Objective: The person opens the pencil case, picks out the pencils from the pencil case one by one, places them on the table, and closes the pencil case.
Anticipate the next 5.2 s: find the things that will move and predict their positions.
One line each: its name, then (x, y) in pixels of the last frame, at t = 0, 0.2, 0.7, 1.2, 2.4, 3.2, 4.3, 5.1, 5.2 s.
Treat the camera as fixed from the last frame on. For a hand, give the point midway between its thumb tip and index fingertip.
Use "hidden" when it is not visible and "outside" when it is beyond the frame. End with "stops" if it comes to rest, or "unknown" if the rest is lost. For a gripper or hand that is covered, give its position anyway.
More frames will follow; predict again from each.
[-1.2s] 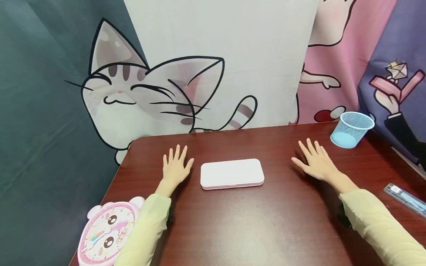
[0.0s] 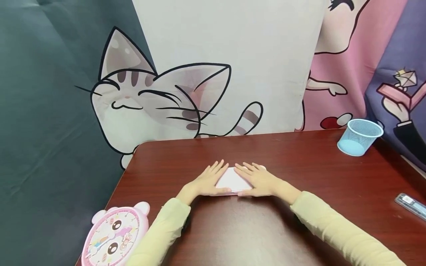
light green pencil: hidden hidden hidden hidden (235, 170) (242, 165) (296, 165) stops
left hand: (228, 176) (226, 181) (226, 181) (218, 179) (213, 167) stops
right hand: (237, 180) (236, 183) (236, 184) (253, 179) (251, 170) (262, 165) (317, 166) (296, 163) (283, 165)

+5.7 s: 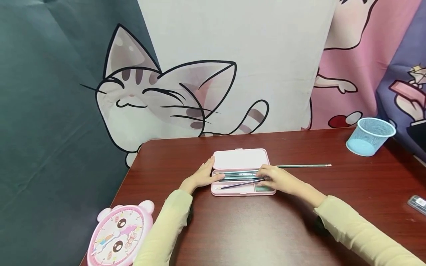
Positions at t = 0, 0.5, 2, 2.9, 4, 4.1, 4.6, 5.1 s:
dark blue pencil: (242, 184) (242, 184) (306, 165) stops
right hand: (257, 183) (258, 181) (325, 169) (322, 171) (278, 169) (271, 170) (260, 177) (261, 174)

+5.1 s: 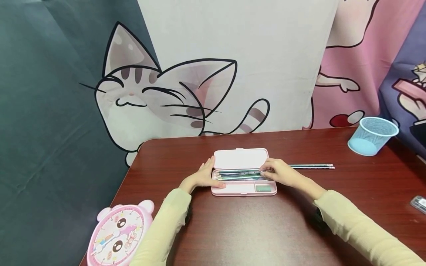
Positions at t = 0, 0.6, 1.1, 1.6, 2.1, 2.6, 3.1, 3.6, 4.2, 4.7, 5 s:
dark blue pencil: (243, 172) (267, 168) (299, 169) (304, 170) stops
dark blue pencil: hidden hidden hidden hidden hidden hidden (243, 173) (243, 173) (245, 174) (268, 170) (292, 169)
right hand: (261, 174) (288, 169) (321, 170) (327, 171) (318, 169) (270, 170) (256, 175) (257, 177) (259, 175) (283, 172) (306, 170)

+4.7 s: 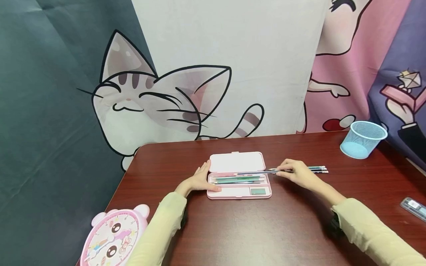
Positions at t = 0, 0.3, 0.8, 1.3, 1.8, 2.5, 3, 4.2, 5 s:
dark blue pencil: (262, 172) (285, 171) (299, 174) stops
light green pencil: (238, 180) (238, 180) (238, 180) (238, 180) (238, 180) (238, 179) (238, 179) (295, 175) (301, 175)
right hand: (277, 174) (299, 173) (318, 177) (316, 176) (300, 174) (254, 179) (253, 179) (311, 176) (318, 176)

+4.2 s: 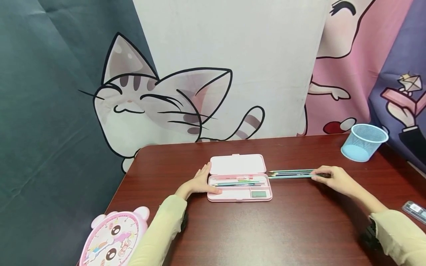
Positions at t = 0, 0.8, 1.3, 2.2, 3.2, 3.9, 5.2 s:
light green pencil: (238, 184) (238, 184) (238, 184) (238, 183) (274, 174) (300, 181) (302, 181)
right hand: (312, 178) (319, 178) (314, 176) (253, 183) (287, 176) (321, 185) (262, 184)

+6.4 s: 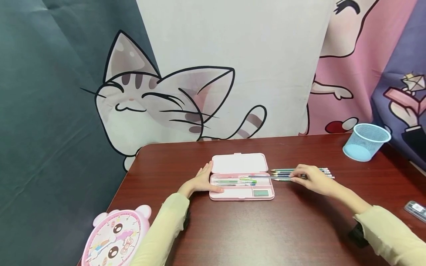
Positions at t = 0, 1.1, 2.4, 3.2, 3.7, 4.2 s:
dark blue pencil: (272, 177) (304, 183) (308, 183) stops
right hand: (291, 181) (326, 184) (271, 168) (265, 149) (263, 156) (262, 176)

